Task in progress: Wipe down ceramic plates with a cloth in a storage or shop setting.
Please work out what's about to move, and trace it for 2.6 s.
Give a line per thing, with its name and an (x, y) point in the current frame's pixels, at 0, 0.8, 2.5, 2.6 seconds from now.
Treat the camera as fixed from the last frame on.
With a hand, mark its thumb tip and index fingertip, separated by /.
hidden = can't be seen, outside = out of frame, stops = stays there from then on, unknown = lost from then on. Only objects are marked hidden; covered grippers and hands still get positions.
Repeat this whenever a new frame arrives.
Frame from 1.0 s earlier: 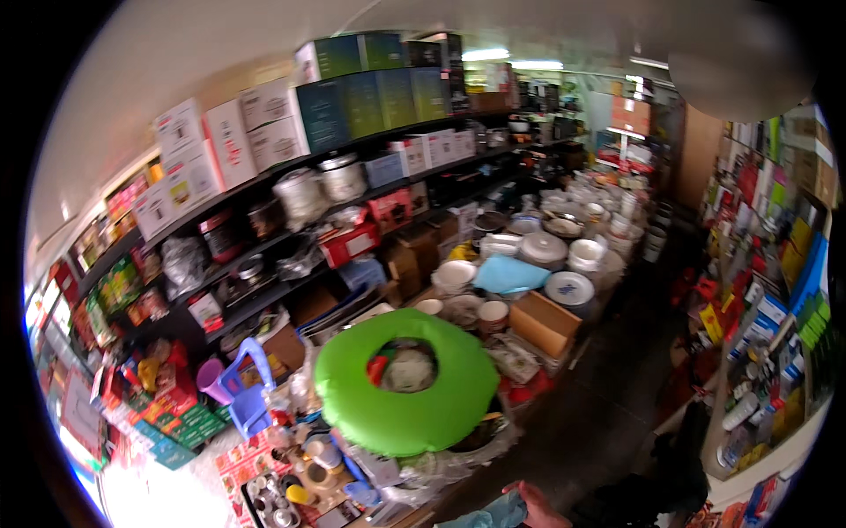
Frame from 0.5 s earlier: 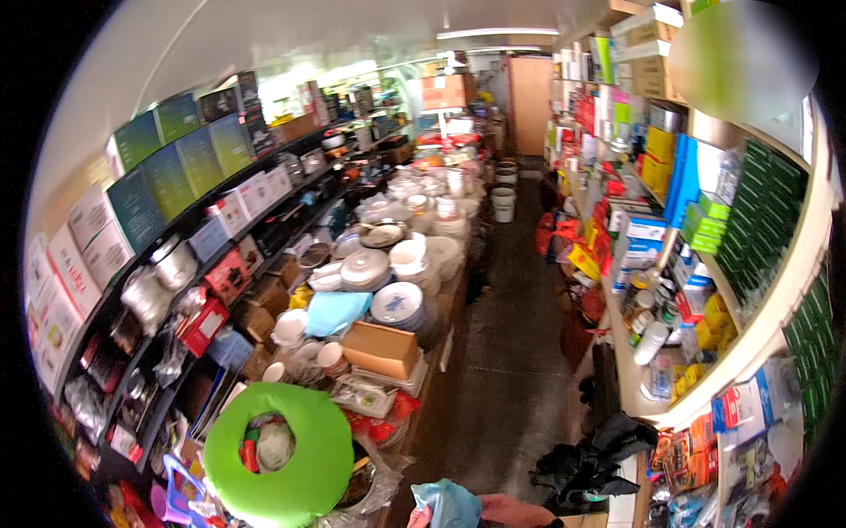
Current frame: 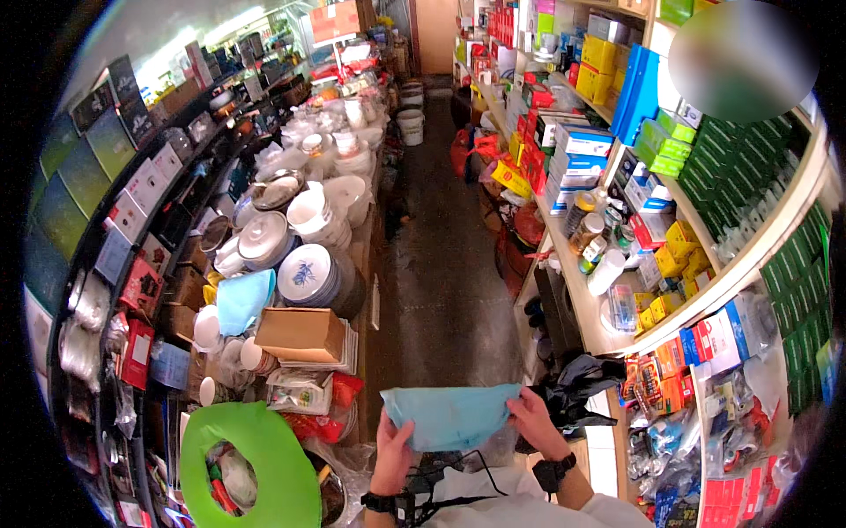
light blue cloth: (449, 414) (369, 318) (425, 136) (422, 135)
left hand: (411, 423)/(400, 399) (342, 331)/(322, 319) (387, 135)/(388, 137) (385, 135)/(385, 138)
right hand: (507, 401)/(502, 394) (411, 305)/(416, 289) (461, 138)/(461, 136) (458, 136)/(458, 135)

